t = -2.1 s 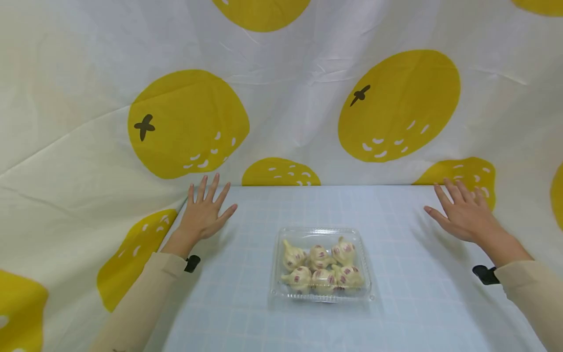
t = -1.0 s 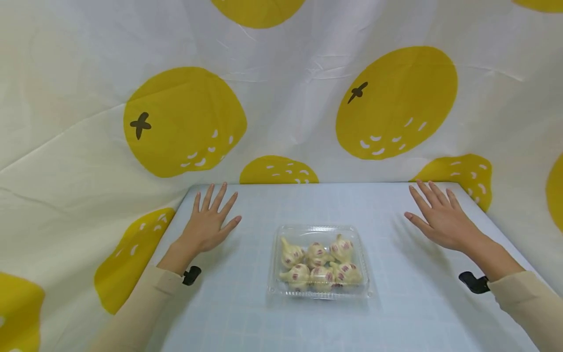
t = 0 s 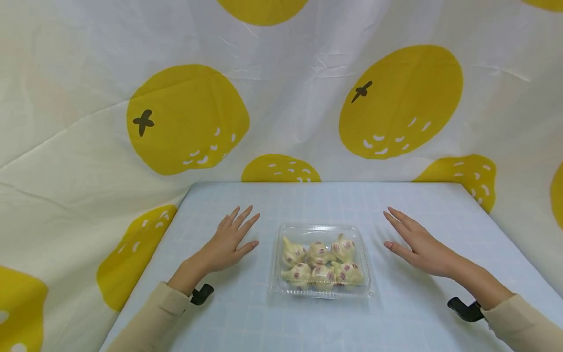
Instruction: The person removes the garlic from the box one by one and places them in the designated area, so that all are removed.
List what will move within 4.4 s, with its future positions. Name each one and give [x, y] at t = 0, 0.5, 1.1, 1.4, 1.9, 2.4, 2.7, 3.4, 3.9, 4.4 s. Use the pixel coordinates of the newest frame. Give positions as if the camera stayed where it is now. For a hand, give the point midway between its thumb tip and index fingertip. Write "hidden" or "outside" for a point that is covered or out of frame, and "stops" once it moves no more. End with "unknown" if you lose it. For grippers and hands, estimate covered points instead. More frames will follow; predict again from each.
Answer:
left hand: [256, 230] [265, 250] [271, 275] [270, 277] [271, 279] [270, 291] [270, 294] stops
right hand: [386, 230] [372, 255] [371, 281] [375, 291] [375, 298] [375, 298] [376, 301] stops

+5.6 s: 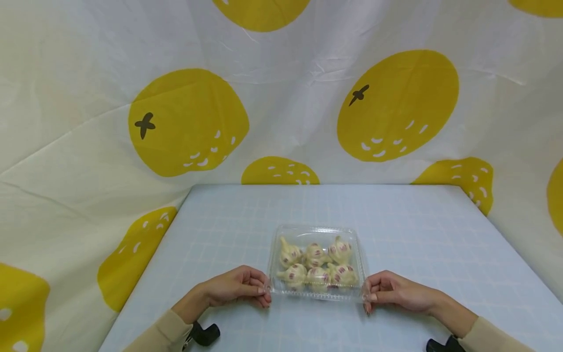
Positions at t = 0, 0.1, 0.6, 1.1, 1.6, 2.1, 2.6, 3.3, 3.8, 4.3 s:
right hand: [369, 305] [369, 305] [369, 304] [366, 291] [366, 285] [367, 286] [366, 286] [364, 272] [360, 251] [348, 258]

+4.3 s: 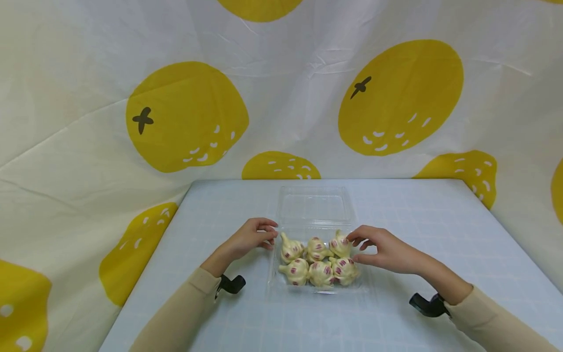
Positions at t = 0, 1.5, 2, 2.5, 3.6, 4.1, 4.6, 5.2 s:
purple-streaked garlic bulb: [316, 249] [315, 249] [316, 250] [315, 243] [336, 220] [353, 211] [366, 205] [373, 201]
right hand: [349, 253] [313, 250] [312, 253] [313, 245] [337, 220] [356, 210] [370, 202] [377, 197]

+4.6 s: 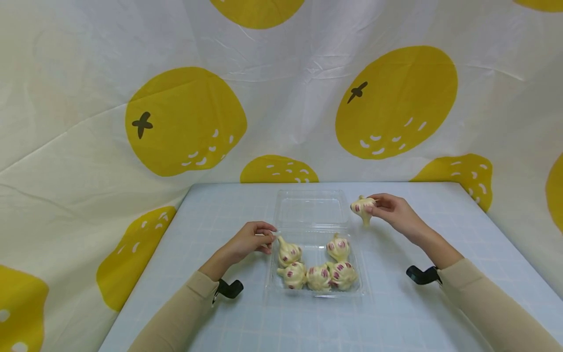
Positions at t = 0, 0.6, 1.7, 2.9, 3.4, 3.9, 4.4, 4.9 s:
right hand: [367, 205] [374, 200] [377, 200] [378, 200] [384, 202] [384, 206] [369, 219] [357, 233]

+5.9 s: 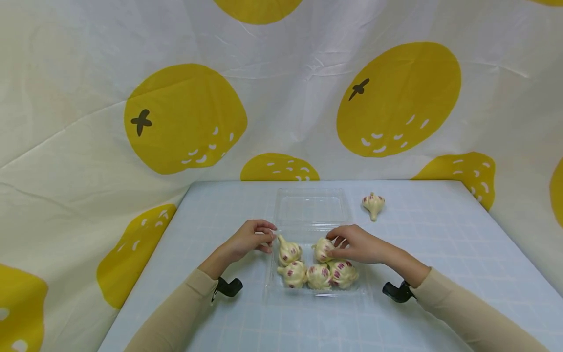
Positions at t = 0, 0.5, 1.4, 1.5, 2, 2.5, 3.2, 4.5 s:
purple-streaked garlic bulb: [325, 249] [320, 251] [318, 251] [318, 251] [318, 250] [321, 245] [341, 231] [382, 212]
right hand: [326, 249] [318, 250] [313, 251] [312, 251] [314, 250] [318, 245] [340, 234] [384, 209]

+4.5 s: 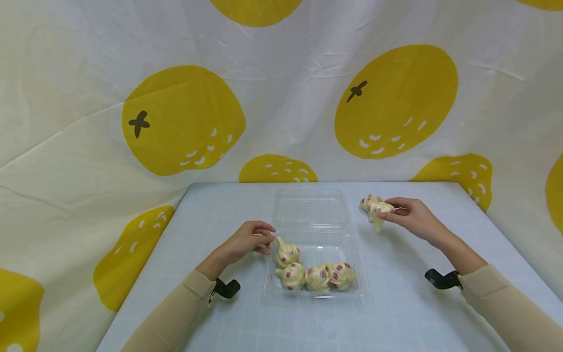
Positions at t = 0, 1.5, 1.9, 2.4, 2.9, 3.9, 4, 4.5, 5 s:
purple-streaked garlic bulb: [380, 213] [398, 204] stops
right hand: [382, 210] [403, 202] [401, 201] [399, 202] [400, 204] [399, 208] [395, 209] [372, 222] [351, 239]

